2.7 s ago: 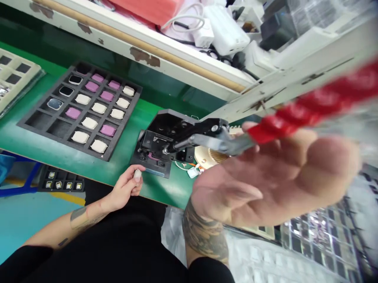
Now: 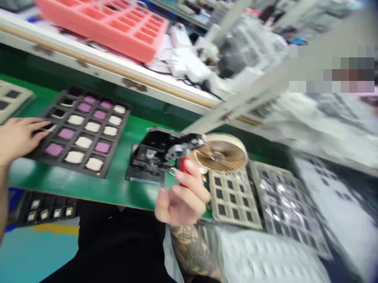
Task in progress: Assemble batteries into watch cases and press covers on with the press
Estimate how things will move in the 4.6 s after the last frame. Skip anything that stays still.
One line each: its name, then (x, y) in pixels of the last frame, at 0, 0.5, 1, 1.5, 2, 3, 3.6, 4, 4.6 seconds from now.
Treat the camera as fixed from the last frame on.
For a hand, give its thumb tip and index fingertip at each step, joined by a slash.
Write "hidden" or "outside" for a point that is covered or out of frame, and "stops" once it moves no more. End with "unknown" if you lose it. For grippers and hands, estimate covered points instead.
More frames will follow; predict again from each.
red-handled press lever: (185, 165) (187, 181) stops
black tweezers: hidden (194, 190) (203, 200) (188, 206) (190, 204) (239, 217) (213, 182) (195, 192) (195, 192)
watch case with yellow battery: hidden hidden (164, 180) (165, 184) (165, 187) (174, 186) (178, 193) (184, 204) (180, 201)
thin white liner ring: hidden hidden hidden hidden hidden (193, 202) (177, 124) stops
right hand: (164, 192)/(176, 189) (194, 192)/(198, 183) (205, 206)/(203, 195) (181, 200)/(181, 195) (178, 196)/(177, 193) (236, 212)/(232, 211) (215, 183)/(215, 175) (200, 208)/(208, 199) (248, 175)/(247, 175)

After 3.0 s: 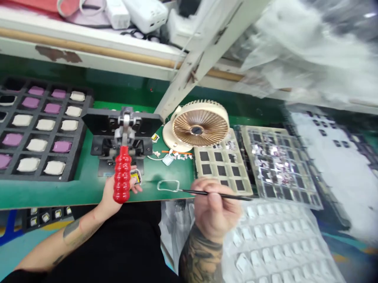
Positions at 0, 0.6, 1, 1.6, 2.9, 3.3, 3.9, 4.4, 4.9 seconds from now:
black tweezers: (214, 194) (188, 159) (177, 171) stops
watch case with yellow battery: (135, 177) (138, 181) (142, 188) (141, 184) (147, 191) (145, 188) (151, 201) (165, 205) (164, 199)
white watch cover: (242, 263) (242, 263) (242, 263) (242, 263) (242, 263) (242, 263) (242, 263) (244, 264) (241, 249)
thin white liner ring: (168, 186) (142, 101) (142, 101) (142, 101) (142, 101) (142, 101) (142, 101) hidden hidden
left hand: (137, 178)/(137, 167) (139, 184)/(140, 178) (143, 192)/(145, 186) (142, 190)/(143, 182) (150, 193)/(152, 190) (152, 189)/(149, 190) (160, 207)/(154, 206) (172, 213)/(167, 199) (168, 199)/(162, 191)
right hand: (208, 190)/(204, 190) (188, 161)/(186, 152) (180, 189)/(188, 177) (235, 141)/(234, 141) (156, 178)/(151, 177) (156, 184)/(151, 184) (148, 214)/(149, 197) (244, 266)/(249, 261) (236, 244)/(244, 239)

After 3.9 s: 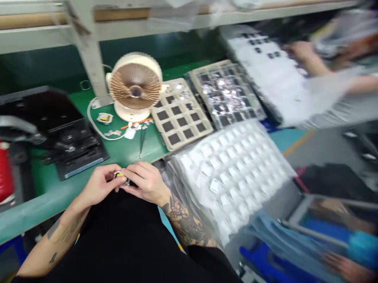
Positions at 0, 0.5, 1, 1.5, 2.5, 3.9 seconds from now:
watch case with yellow battery: (120, 176) (136, 173) (133, 169) (88, 168) hidden (60, 181)
white watch cover: (215, 186) (219, 186) (203, 177) (91, 181) hidden hidden
left hand: (129, 177)/(127, 179) (142, 176)/(139, 167) (134, 167)/(132, 163) (92, 169)/(91, 159) (95, 169)/(96, 158) (69, 184)/(62, 178)
right hand: (120, 188)/(118, 173) (216, 187)/(220, 182) (195, 175)/(201, 168) (99, 177)/(84, 175) (101, 163)/(97, 156) unknown

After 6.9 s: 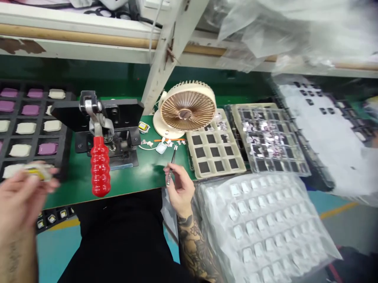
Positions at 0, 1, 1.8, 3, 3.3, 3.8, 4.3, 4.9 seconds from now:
black tweezers: (171, 165) (160, 179) (159, 186) (208, 157) (177, 120) (174, 160) stops
watch case with yellow battery: (37, 171) (118, 171) (116, 169) (131, 174) (133, 178) (147, 181) (152, 184) (164, 182)
white watch cover: (233, 212) (233, 212) (233, 212) (233, 212) (233, 212) (233, 212) (233, 209) (243, 210)
thin white liner ring: hidden hidden hidden (169, 160) (138, 89) stops
left hand: (62, 173)/(63, 168) (125, 174)/(125, 161) (124, 170)/(124, 159) (132, 176)/(133, 164) (132, 178)/(134, 171) (145, 182)/(144, 175) (149, 184)/(147, 177) (162, 183)/(157, 171)
right hand: (170, 176)/(167, 166) (141, 175)/(139, 173) (144, 181)/(142, 179) (190, 151)/(189, 152) (170, 117)/(167, 111) (173, 179)/(180, 166) (241, 218)/(238, 209) (251, 220)/(244, 210)

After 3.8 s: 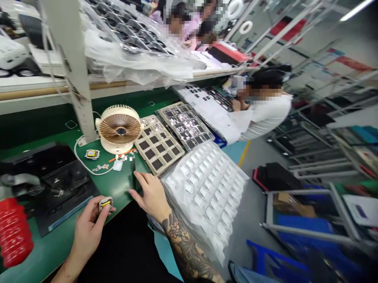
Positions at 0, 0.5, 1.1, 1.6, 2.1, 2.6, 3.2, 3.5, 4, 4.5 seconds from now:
watch case with yellow battery: (106, 204) (107, 204) (119, 196) (107, 197) hidden hidden (91, 199) stops
white watch cover: (189, 187) (186, 186) (191, 183) (129, 188) (103, 194) (104, 195) hidden hidden hidden hidden
left hand: (109, 205)/(107, 199) (113, 205)/(110, 199) (122, 197)/(117, 188) (109, 196)/(108, 189) (92, 205)/(88, 194) (83, 204)/(85, 192) (92, 209)/(89, 194) (89, 211)/(88, 196) stops
right hand: (134, 187)/(135, 174) (191, 190)/(188, 184) (195, 187)/(191, 182) (128, 190)/(130, 187) (106, 194)/(99, 191) (108, 194)/(103, 194) (93, 204)/(95, 201) (90, 206)/(93, 205) stops

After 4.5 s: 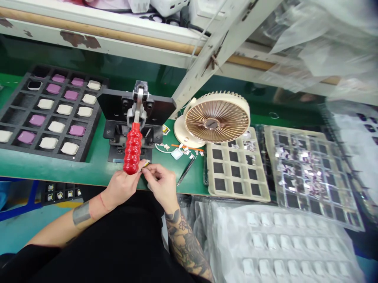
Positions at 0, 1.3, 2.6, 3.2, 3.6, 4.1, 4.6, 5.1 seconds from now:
watch case with yellow battery: (145, 165) hidden (140, 167) (139, 169) (140, 168) (135, 166) stops
white watch cover: hidden hidden hidden hidden hidden (151, 175) (140, 173) (139, 169)
left hand: (140, 174)/(148, 161) (142, 174)/(145, 160) (142, 171)/(141, 165) (140, 174)/(140, 169) (139, 175)/(138, 171) (144, 169)/(144, 160) stops
right hand: (144, 169)/(144, 171) (146, 174)/(144, 167) (144, 171)/(144, 166) (140, 173)/(140, 165) (139, 172)/(138, 167) (155, 175)/(156, 165) (145, 179)/(140, 172) (143, 174)/(146, 161)

